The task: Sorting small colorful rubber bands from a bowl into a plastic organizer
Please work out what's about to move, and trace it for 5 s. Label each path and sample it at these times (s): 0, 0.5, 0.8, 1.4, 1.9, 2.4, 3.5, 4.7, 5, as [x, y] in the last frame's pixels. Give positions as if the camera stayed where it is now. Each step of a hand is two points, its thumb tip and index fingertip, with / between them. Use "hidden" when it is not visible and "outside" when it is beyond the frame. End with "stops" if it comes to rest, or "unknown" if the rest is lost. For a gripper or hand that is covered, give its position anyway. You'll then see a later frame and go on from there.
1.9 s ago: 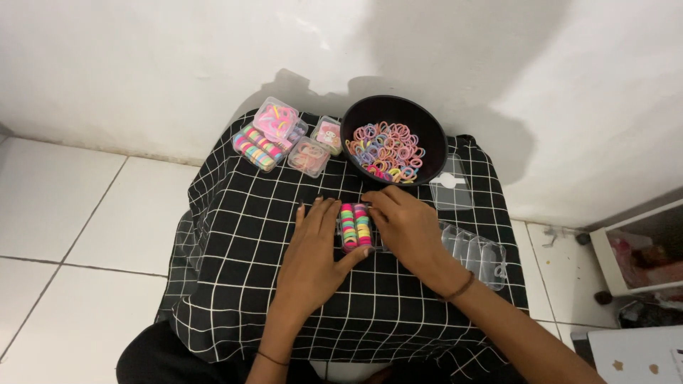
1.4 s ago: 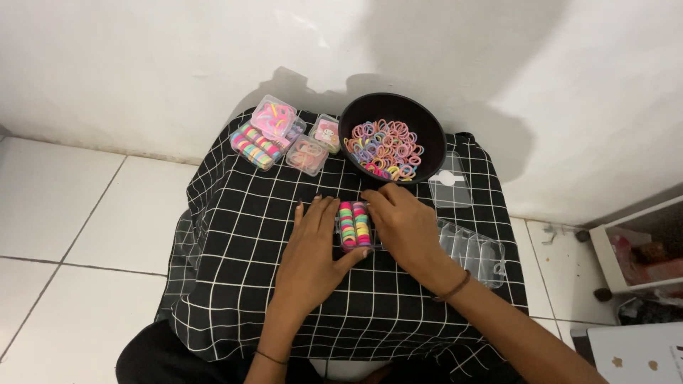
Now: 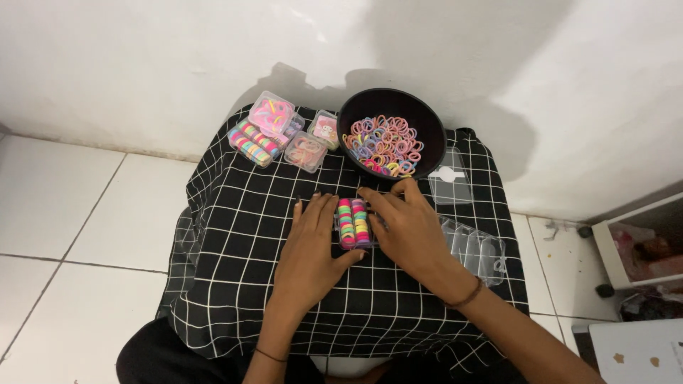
light pink rubber band: hidden hidden hidden hidden [391, 134] [370, 204] hidden [373, 206] [373, 206]
right hand: [373, 217]/[359, 193] [376, 216]/[365, 196] [434, 125]/[436, 114] [400, 127]/[382, 125] [394, 145]/[390, 132] [375, 206]/[369, 190] [368, 198]/[365, 202] [408, 138]/[405, 137] [396, 130]/[386, 133]

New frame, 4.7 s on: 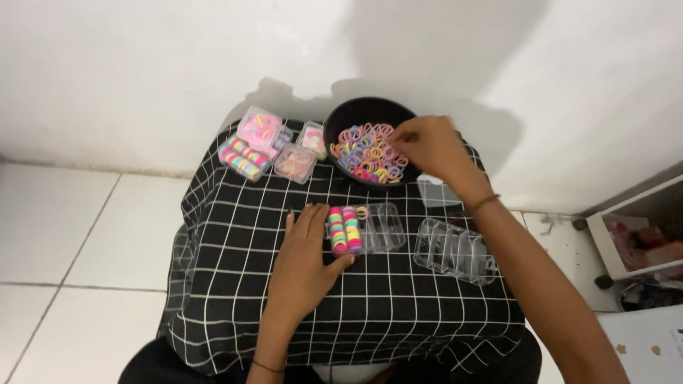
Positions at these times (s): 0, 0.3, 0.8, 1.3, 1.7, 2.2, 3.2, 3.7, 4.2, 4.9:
light blue rubber band: hidden hidden hidden [367, 152] [362, 215] [361, 213] hidden hidden [362, 212] [362, 212]
left hand: [353, 257]/[328, 208] [353, 257]/[329, 208] [352, 257]/[329, 208] [353, 256]/[329, 207] [351, 261]/[326, 207] [351, 261]/[324, 207] [351, 260]/[325, 207] [352, 260]/[325, 207] [352, 260]/[325, 206] [366, 258]/[336, 192]
right hand: [392, 144]/[390, 143] [381, 137]/[371, 140] [376, 143]/[365, 142] [371, 153]/[372, 142] [368, 218]/[365, 214] [366, 214]/[364, 212] [361, 210]/[358, 209] [360, 207]/[353, 204] [374, 212]/[360, 209] [398, 147]/[385, 143]

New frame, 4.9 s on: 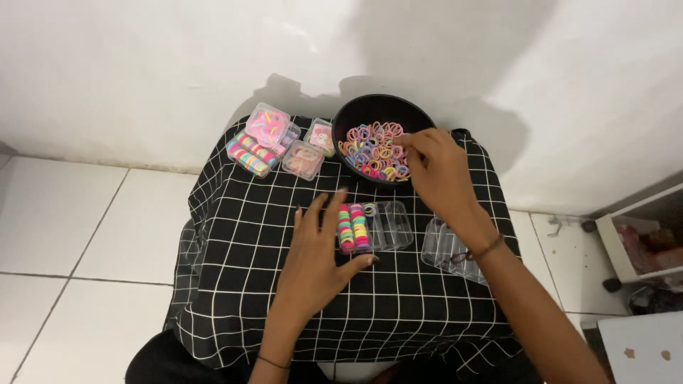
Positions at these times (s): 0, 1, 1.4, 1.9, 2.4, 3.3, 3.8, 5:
pale yellow rubber band: hidden hidden hidden hidden hidden [381, 164] [369, 211] hidden
left hand: [373, 257]/[344, 190] [388, 260]/[376, 202] [387, 258]/[375, 204] [389, 258]/[375, 199] [383, 259]/[353, 197] [375, 256]/[344, 192] [373, 263]/[344, 195] [373, 262]/[344, 195]
right hand: [408, 146]/[394, 141] [415, 242]/[400, 234] [410, 242]/[401, 232] [408, 246]/[398, 234] [427, 144]/[423, 133] [386, 166]/[386, 160] [377, 212]/[375, 210] [369, 207]/[366, 207]

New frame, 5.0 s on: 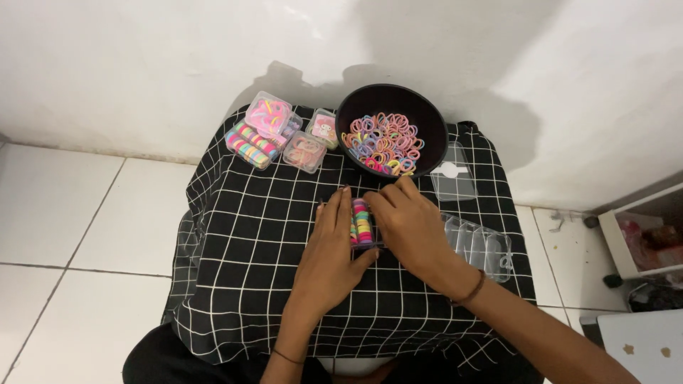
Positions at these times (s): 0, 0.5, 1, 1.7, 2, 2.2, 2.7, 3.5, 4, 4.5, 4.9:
pink rubber band: hidden hidden hidden [400, 141] [401, 159] [385, 205] [371, 210] stops
right hand: [373, 202]/[369, 201] [386, 209]/[383, 200] [411, 161]/[408, 154] [409, 140]/[403, 140] [403, 162]/[402, 156] [388, 207]/[388, 201] [378, 208]/[375, 205] [382, 210]/[383, 208] [379, 213]/[380, 211] stops

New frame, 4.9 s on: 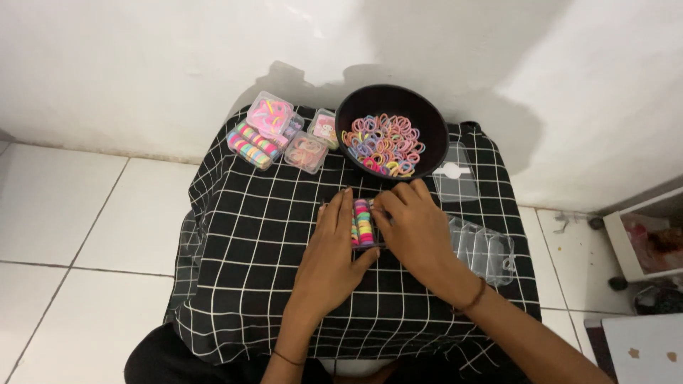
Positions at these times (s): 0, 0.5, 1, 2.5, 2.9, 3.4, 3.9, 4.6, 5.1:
left hand: [379, 255]/[351, 191] [380, 250]/[350, 191] [379, 250]/[350, 191] [378, 257]/[348, 192] [378, 255]/[350, 190] [378, 255]/[350, 190] [378, 255]/[350, 190] [379, 230]/[377, 178] [381, 222]/[381, 187]
right hand: [376, 212]/[380, 210] [402, 186]/[405, 181] [414, 124]/[404, 127] [386, 210]/[387, 205] [382, 216]/[381, 211] [379, 211]/[378, 210] [378, 211]/[376, 208] [429, 265]/[419, 253] [435, 270]/[426, 265]

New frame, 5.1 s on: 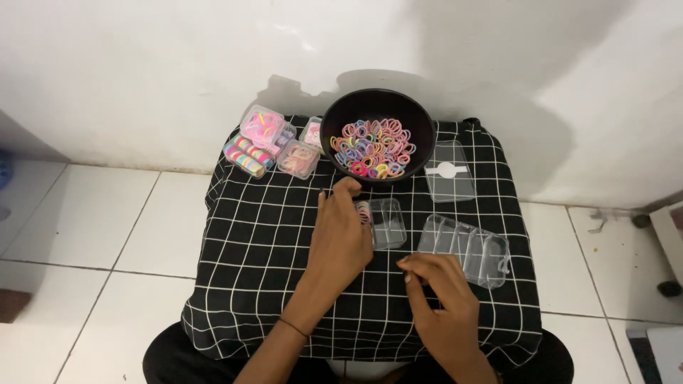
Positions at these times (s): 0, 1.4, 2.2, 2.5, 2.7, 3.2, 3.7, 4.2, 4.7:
lilac rubber band: hidden hidden hidden hidden hidden hidden [361, 136] [370, 140] [360, 212]
left hand: [364, 225]/[361, 190] [359, 212]/[348, 180] [360, 214]/[347, 180] [361, 220]/[347, 178] [327, 216]/[318, 185] [350, 254]/[336, 199] [348, 251]/[330, 195] stops
right hand: [409, 272]/[400, 267] [405, 272]/[394, 266] [405, 270]/[396, 264] [407, 271]/[399, 263] [410, 277]/[400, 268] [385, 129]/[379, 128] [364, 140]/[366, 141] [371, 137]/[370, 133] [364, 212]/[362, 206]

